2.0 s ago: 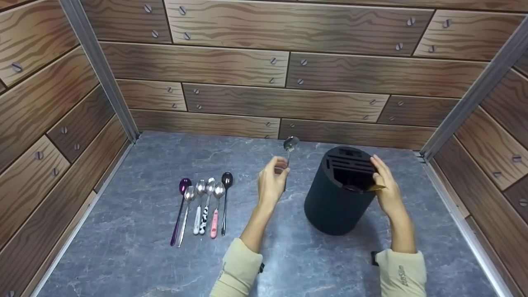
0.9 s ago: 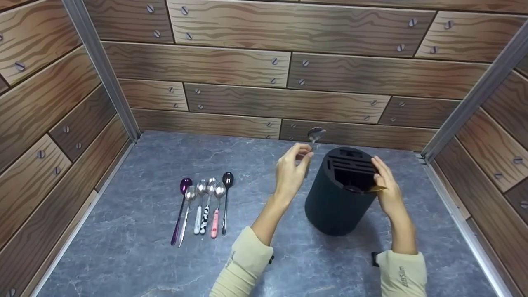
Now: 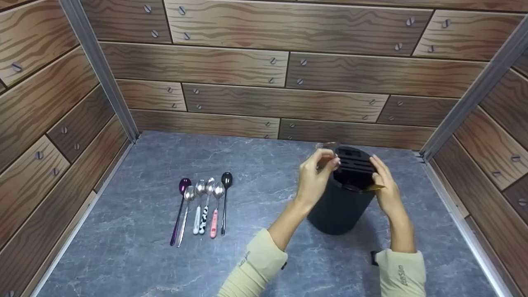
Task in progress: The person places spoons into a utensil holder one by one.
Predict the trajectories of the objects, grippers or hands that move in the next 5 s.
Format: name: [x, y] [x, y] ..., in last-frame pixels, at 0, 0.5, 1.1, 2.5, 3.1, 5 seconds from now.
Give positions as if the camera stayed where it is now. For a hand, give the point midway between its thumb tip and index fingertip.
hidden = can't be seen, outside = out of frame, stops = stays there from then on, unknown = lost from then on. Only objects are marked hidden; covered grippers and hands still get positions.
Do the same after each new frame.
plain silver spoon: [334, 157] [353, 167] [361, 184] hidden hidden hidden
left hand: [343, 162] [359, 174] [362, 181] [317, 172] [284, 174] [232, 198]

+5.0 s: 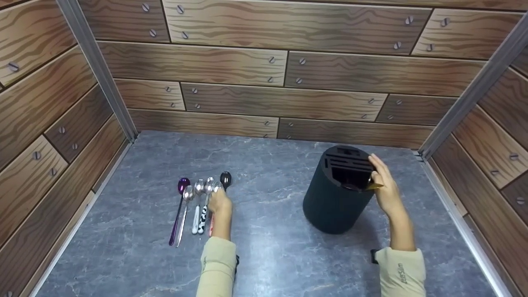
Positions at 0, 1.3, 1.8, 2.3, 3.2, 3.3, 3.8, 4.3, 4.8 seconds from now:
long black spoon: [225, 194] [239, 191] [245, 183] [257, 180] [272, 175] [274, 174] [282, 169] [295, 158] [319, 149]
left hand: [231, 198] [248, 192] [254, 185] [266, 183] [281, 177] [282, 176] [290, 173] [305, 162] [327, 158]

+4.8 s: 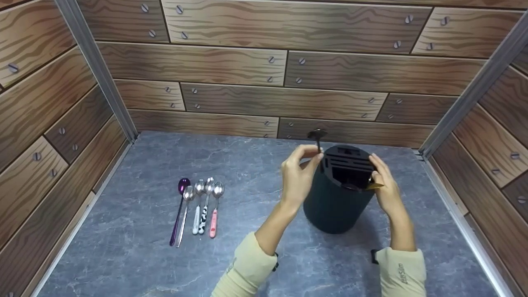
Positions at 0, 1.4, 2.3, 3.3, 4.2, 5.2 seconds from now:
long black spoon: [319, 148] [362, 183] hidden hidden hidden hidden
left hand: [327, 157] [361, 182] [326, 174] [281, 180] [249, 191] [226, 205]

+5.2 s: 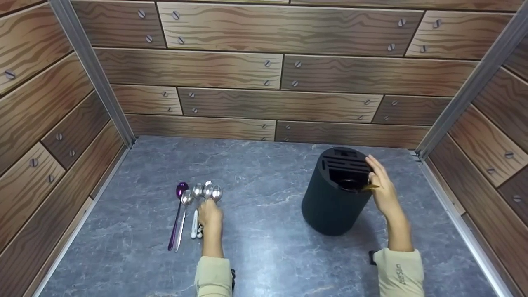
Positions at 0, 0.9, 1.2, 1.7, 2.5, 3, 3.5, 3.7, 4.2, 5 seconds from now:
pink-handled spoon: [213, 210] [215, 207] [217, 206] [223, 200] [234, 192] [245, 188] [260, 180] [265, 178] [279, 167] [313, 152]
left hand: [224, 209] [224, 208] [227, 209] [232, 203] [242, 196] [253, 191] [270, 182] [275, 180] [289, 171] [321, 156]

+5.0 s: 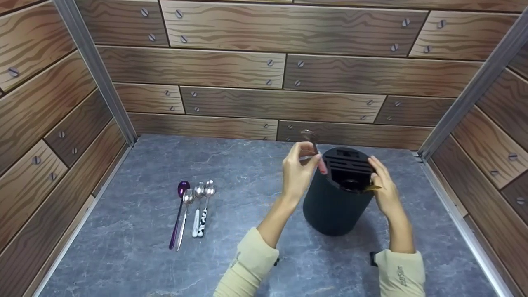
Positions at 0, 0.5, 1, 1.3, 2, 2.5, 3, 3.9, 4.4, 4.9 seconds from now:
pink-handled spoon: [316, 152] [329, 164] hidden hidden hidden hidden hidden hidden hidden hidden
left hand: [323, 157] [339, 170] [321, 178] [304, 182] [272, 182] [253, 188] [231, 197] [215, 207] stops

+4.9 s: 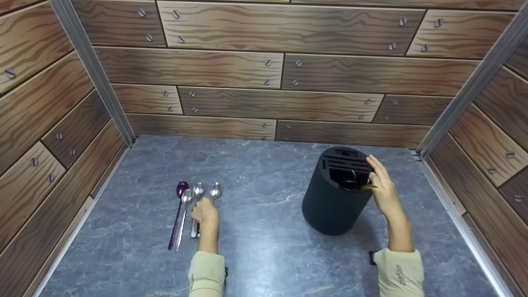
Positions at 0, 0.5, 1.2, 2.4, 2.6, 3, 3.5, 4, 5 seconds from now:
spoon with black-and-white spotted handle: [208, 209] [210, 207] [218, 203] [233, 191] [235, 190] [240, 188] [247, 186] [262, 182] [301, 163]
left hand: [216, 206] [220, 207] [228, 208] [241, 196] [243, 195] [249, 193] [256, 191] [271, 185] [309, 170]

